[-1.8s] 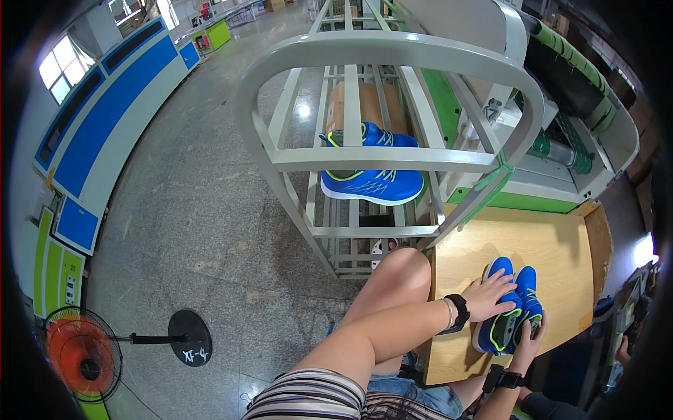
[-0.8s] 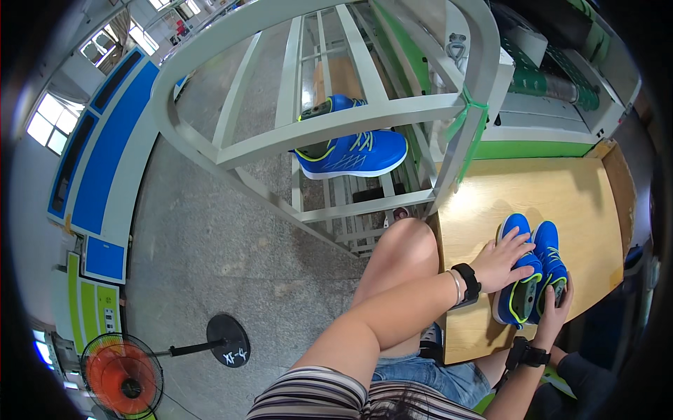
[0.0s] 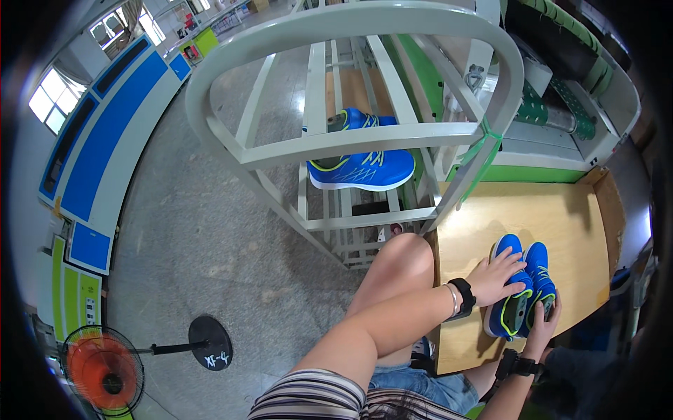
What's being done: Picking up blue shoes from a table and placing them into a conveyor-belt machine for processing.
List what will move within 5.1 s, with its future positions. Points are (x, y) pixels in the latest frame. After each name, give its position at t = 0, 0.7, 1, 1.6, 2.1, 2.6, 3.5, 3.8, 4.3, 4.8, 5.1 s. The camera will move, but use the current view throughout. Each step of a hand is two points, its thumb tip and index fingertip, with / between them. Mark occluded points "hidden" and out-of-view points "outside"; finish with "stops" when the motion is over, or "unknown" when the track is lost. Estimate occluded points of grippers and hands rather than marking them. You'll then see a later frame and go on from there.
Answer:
blue sneaker with lime trim: (540, 276) (539, 282) (536, 279) (537, 280) (533, 277) (534, 284) (533, 281) (530, 290) stops
blue sneaker with lime trim: hidden hidden hidden hidden (598, 236) (598, 236) (598, 236) (598, 236) (592, 234) (574, 280) (589, 299)
left hand: (521, 289)/(521, 263) (501, 266)/(508, 252) (498, 262)/(505, 248) (500, 268)/(507, 252) (499, 273)/(507, 255) (508, 283)/(512, 261) (504, 280)/(510, 259) (500, 279)/(508, 259) (498, 284)/(506, 262) (501, 280)/(506, 259) (532, 307)/(537, 255)
right hand: (541, 304)/(556, 290) (532, 297)/(550, 284) (529, 295)/(547, 282) (530, 297)/(547, 285) (528, 295)/(545, 284) (530, 302)/(548, 290) (528, 300)/(545, 289) (547, 291)/(546, 284) (589, 242)/(593, 250) (565, 297)/(570, 295) (574, 326)/(572, 316)

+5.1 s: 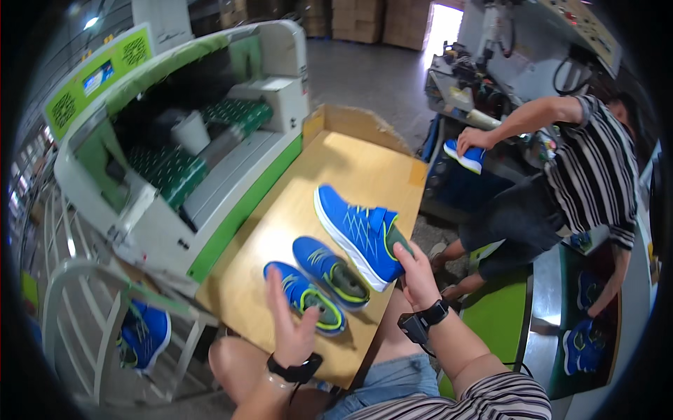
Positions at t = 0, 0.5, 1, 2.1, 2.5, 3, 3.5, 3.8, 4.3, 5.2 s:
blue sneaker with lime trim: (330, 272) (323, 269) (325, 269) (253, 124) (207, 106) stops
blue sneaker with lime trim: (360, 235) (183, 186) (169, 166) (147, 157) stops
blue sneaker with lime trim: (464, 154) (464, 154) (464, 154) (464, 154) (464, 154) (313, 232) (330, 253) (304, 268) (316, 280) (316, 280)
blue sneaker with lime trim: hidden hidden hidden hidden hidden (331, 170) (331, 170) (331, 170) (343, 168) (326, 263)
left hand: (314, 306)/(277, 273) (162, 202)/(196, 183) (157, 186)/(180, 167) (277, 272)/(274, 262) (271, 274)/(268, 264) (275, 273)/(271, 264) (287, 276)/(276, 262) (285, 283)/(278, 274) (291, 282)/(287, 277) (291, 278)/(289, 276)
right hand: (393, 247)/(386, 239) (338, 291)/(346, 258) (343, 294)/(350, 270) (288, 127)/(297, 117) (261, 134)/(275, 101) (329, 233)/(318, 215) (341, 272)/(343, 234) (338, 298)/(317, 260) (371, 173)/(381, 152) (361, 275)/(372, 246)

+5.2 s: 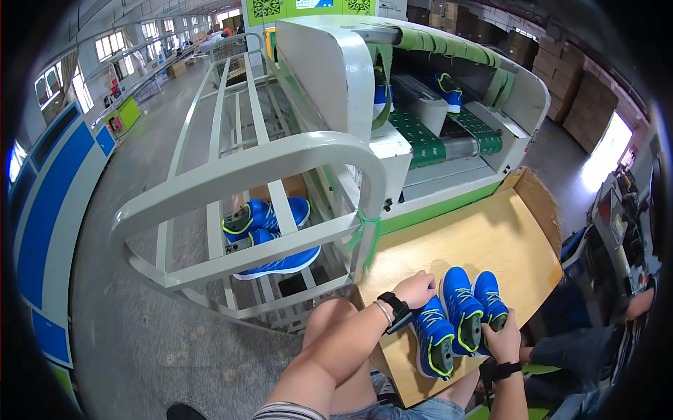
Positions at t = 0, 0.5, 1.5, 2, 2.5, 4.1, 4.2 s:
blue sneaker with lime trim: (490, 302) (492, 307) (493, 310) (494, 306) (497, 304) (507, 141) (499, 130)
blue sneaker with lime trim: hidden hidden (476, 243) (476, 243) (474, 251) (457, 115) (457, 115)
left hand: (435, 292)/(432, 289) (426, 291)/(424, 288) (424, 291)/(422, 285) (448, 259)/(451, 226) (456, 258)/(457, 232) (425, 275)/(423, 254) (427, 274)/(426, 253)
right hand: (485, 327)/(507, 311) (480, 323)/(501, 307) (480, 323)/(502, 307) (480, 322)/(500, 307) (480, 323)/(499, 308) (525, 159)/(530, 154) (519, 143)/(530, 135)

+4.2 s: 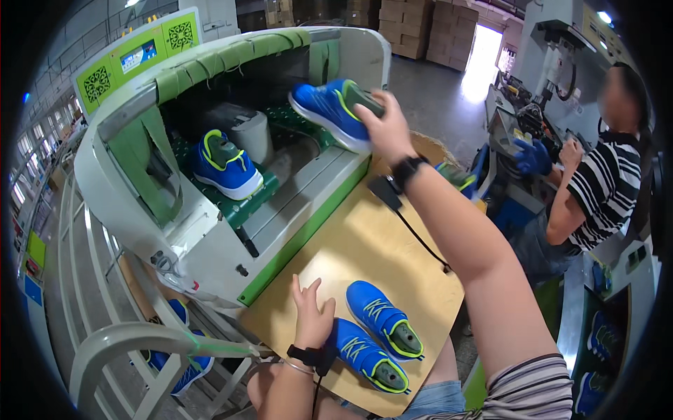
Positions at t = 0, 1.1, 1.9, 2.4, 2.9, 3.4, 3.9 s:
blue sneaker with lime trim: (384, 319) (384, 319) (387, 324) (398, 288) (317, 116) (306, 111) (306, 111)
blue sneaker with lime trim: (336, 113) (274, 101) stops
blue sneaker with lime trim: (456, 180) (426, 290) (325, 224) (257, 190) (237, 180) (224, 172) (224, 172)
left hand: (332, 301)/(319, 282) (323, 307)/(314, 291) (264, 209)/(316, 197) (262, 221)/(278, 214) (264, 226)/(281, 213) (294, 253)/(305, 237) (340, 300)/(344, 291)
right hand: (362, 118)/(373, 102) (435, 300)/(444, 274) (393, 355)/(407, 317) (425, 295)/(421, 284) (342, 108)/(356, 90) (404, 335)/(396, 306) (406, 319)/(400, 293)

